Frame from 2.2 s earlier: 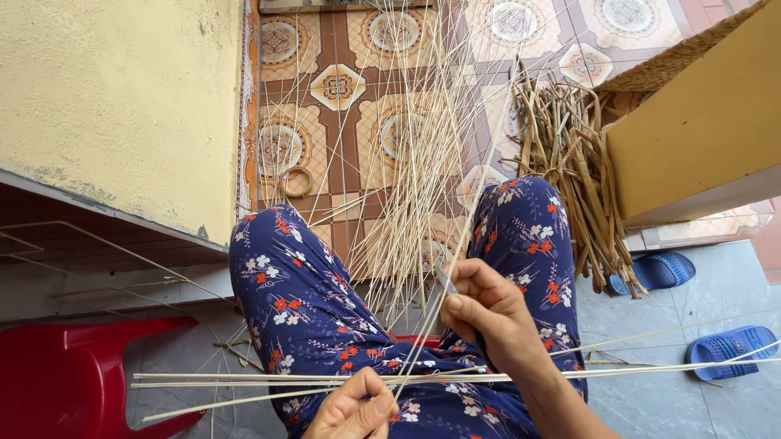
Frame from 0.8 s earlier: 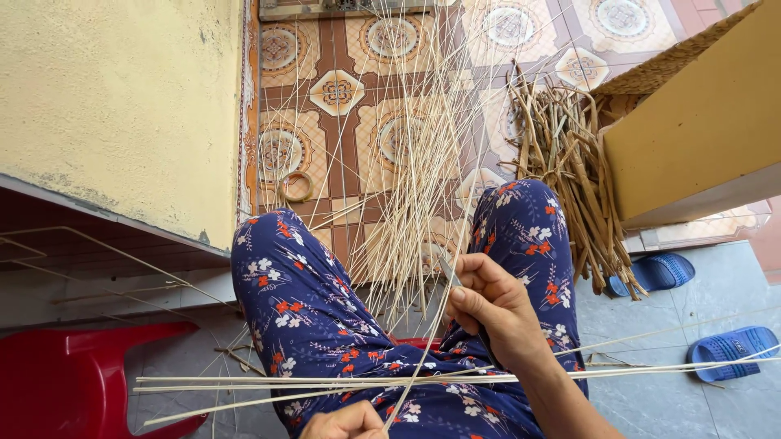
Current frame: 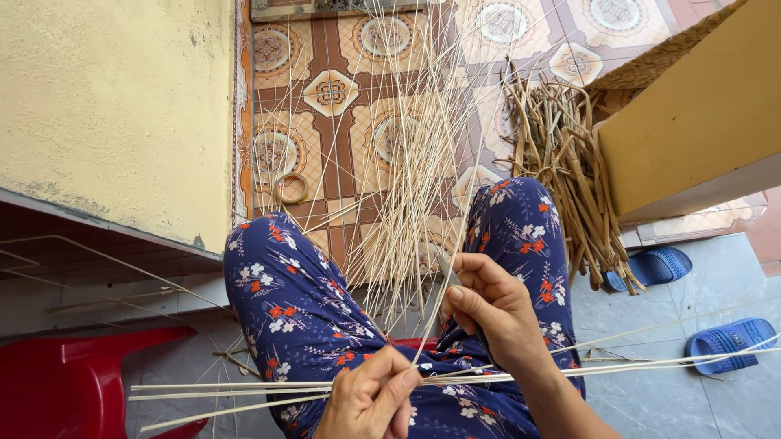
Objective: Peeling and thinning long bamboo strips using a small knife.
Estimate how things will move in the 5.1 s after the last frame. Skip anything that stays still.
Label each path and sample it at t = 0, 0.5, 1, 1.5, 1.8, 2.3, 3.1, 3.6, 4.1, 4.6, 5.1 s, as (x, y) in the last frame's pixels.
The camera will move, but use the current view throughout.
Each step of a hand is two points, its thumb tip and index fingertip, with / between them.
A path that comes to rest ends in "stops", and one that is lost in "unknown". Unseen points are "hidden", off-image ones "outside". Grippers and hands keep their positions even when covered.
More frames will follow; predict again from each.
small black-handled knife: (454, 285) (456, 283) (440, 301) (442, 289) (450, 279) (433, 300) (461, 277) (443, 285) (474, 255) (511, 236) (552, 258)
long thin bamboo strip: (447, 280) (446, 280) (431, 297) (430, 302) (432, 313) (420, 307) (437, 314) (427, 299) (435, 302) (443, 306) (414, 333)
left hand: (411, 370)/(410, 389) (369, 415)/(364, 422) (424, 317)/(424, 332) (410, 355)/(411, 368) (400, 386)/(398, 398) (418, 315)/(420, 319) (403, 385)/(398, 396) (425, 318)/(431, 319) (393, 369)/(399, 370) (370, 397)/(375, 392) (352, 399)/(356, 401)
right hand: (454, 288)/(445, 265) (453, 287)/(446, 265) (441, 308)/(438, 281) (442, 298)/(438, 272) (449, 288)/(442, 264) (433, 307)/(429, 284) (457, 281)/(449, 259) (444, 294)/(441, 270) (472, 263)/(469, 240) (508, 239)/(508, 218) (550, 221)/(548, 203)

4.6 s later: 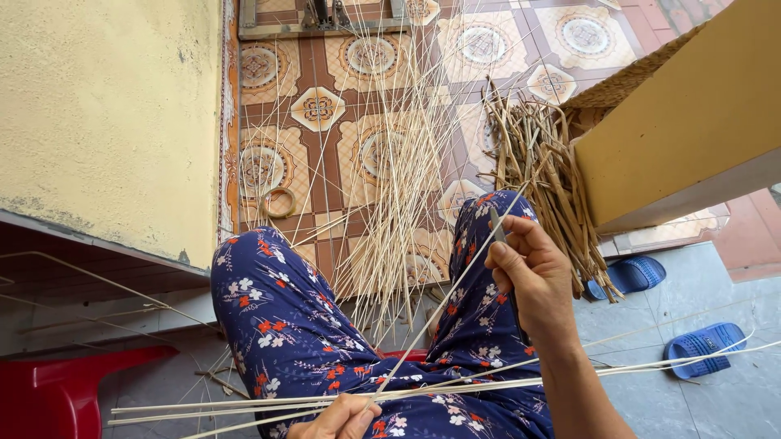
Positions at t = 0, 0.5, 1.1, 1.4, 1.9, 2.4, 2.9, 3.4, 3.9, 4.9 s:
small black-handled knife: (502, 241) (541, 262) (387, 346) (510, 222) (452, 271) (406, 318) (421, 294) (423, 284) (519, 239) (380, 369)
long thin bamboo strip: (437, 311) (408, 339) (375, 238) (459, 253) (319, 297) (419, 195) (394, 227) (408, 221) hidden hidden
long thin bamboo strip: (433, 385) (433, 385) (433, 385) (433, 385) (433, 385) (433, 385) (433, 385) (379, 371) (403, 346) (361, 296)
left hand: (365, 405)/(370, 399) (347, 408)/(351, 409) (389, 115)/(407, 109) (414, 304)/(424, 287) (326, 260)/(348, 250) (453, 75)/(480, 47) (395, 191)/(383, 170) (369, 380)/(371, 366) (365, 360)/(363, 360) (376, 184)/(385, 179)
right hand: (499, 244)/(498, 223) (538, 227)/(536, 209) (371, 352)/(362, 347) (493, 169)/(486, 182) (412, 231)/(402, 219) (380, 292)/(368, 295) (396, 247)/(389, 249) (404, 240)/(406, 234) (501, 200)/(478, 186) (338, 356)/(321, 368)

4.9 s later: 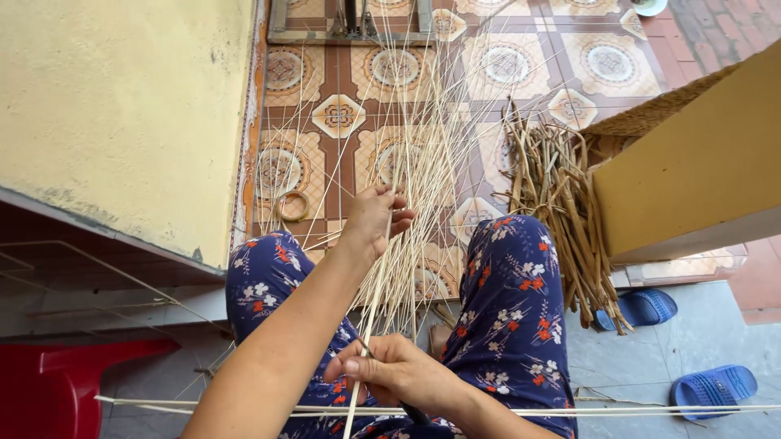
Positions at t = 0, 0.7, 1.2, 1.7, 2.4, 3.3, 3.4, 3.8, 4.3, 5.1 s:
small black-handled knife: (388, 380) (451, 328) (465, 364) (454, 353) (448, 353) (447, 356) (447, 358) (432, 331) (412, 336) (439, 301)
long thin bamboo strip: (373, 305) (458, 253) (421, 284) (409, 288) (392, 292) (395, 301) (396, 316) (409, 295) (393, 285) (434, 287)
left hand: (394, 192)/(402, 188) (401, 310)/(422, 282) (433, 331)/(442, 315) (423, 301)/(424, 275) (421, 302)/(432, 276) (416, 306)/(423, 288) (421, 311)/(429, 288) (387, 306)/(394, 294) (389, 337)/(391, 357) (375, 397)/(386, 408)
right hand: (347, 365)/(329, 374) (438, 270)/(434, 296) (434, 296)/(431, 340) (452, 319)/(429, 275) (448, 319)/(428, 284) (447, 329)/(433, 301) (446, 337)/(430, 308) (434, 331)/(423, 306) (412, 340)/(411, 306) (441, 309)/(436, 283)

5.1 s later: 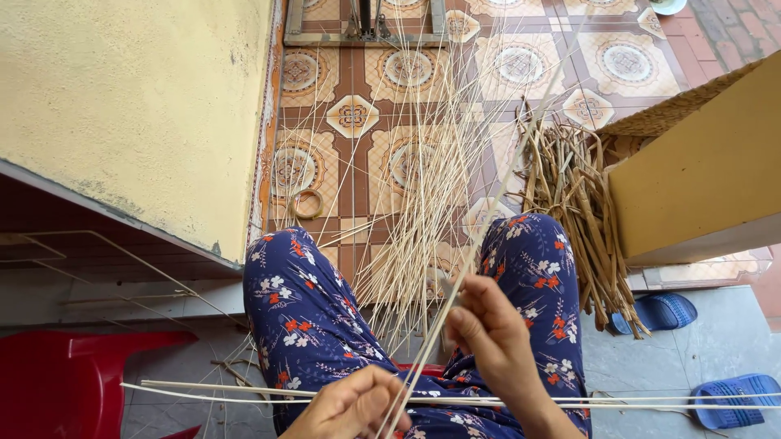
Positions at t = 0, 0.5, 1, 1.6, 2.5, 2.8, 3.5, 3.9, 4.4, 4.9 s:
small black-handled knife: (451, 302) (447, 316) (453, 301) (441, 313) (436, 319) (448, 299) (435, 304) (461, 288) (494, 267) (472, 288)
long thin bamboo strip: (458, 287) (452, 288) (457, 286) (449, 287) (444, 291) (448, 293) (429, 304) (445, 302) (465, 297) (450, 309)
left hand: (387, 396)/(397, 408) (402, 365)/(410, 390) (357, 417)/(366, 426) (399, 367)/(408, 387) (417, 330)/(430, 344) (402, 373)/(410, 388) (394, 373)/(409, 377) (406, 361)/(414, 377) (371, 415)/(375, 427) (379, 400)/(390, 399)
right hand: (454, 310)/(449, 285) (443, 327)/(435, 302) (454, 311)/(449, 294) (440, 321)/(434, 301) (437, 321)/(432, 303) (451, 306)/(444, 286) (439, 310)/(430, 292) (459, 292)/(452, 279) (490, 272)/(483, 260) (472, 292)/(464, 279)

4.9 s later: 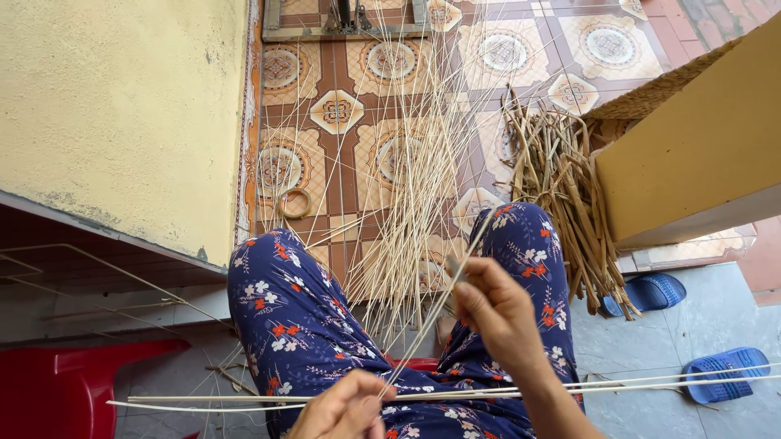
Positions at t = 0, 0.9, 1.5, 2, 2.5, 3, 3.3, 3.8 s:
small black-handled knife: (461, 280) (503, 252) (415, 365) (448, 304) (441, 282) (425, 333) (463, 240) (411, 340)
long thin bamboo strip: (442, 302) (460, 305) (382, 243) (400, 275) (394, 275) (384, 243) (355, 240) (378, 210)
left hand: (375, 398)/(387, 396) (336, 412)/(344, 417) (390, 212)/(402, 206) (403, 273)/(402, 257) (382, 297)/(396, 293) (388, 224)/(394, 218) (358, 220)/(369, 210) (379, 174)/(380, 164)
right hand: (462, 285)/(454, 272) (495, 258)/(487, 247) (378, 337)/(366, 320) (419, 252)/(412, 256) (422, 229)/(412, 228) (400, 275)/(393, 280) (449, 177)/(442, 179) (371, 294)/(360, 299)

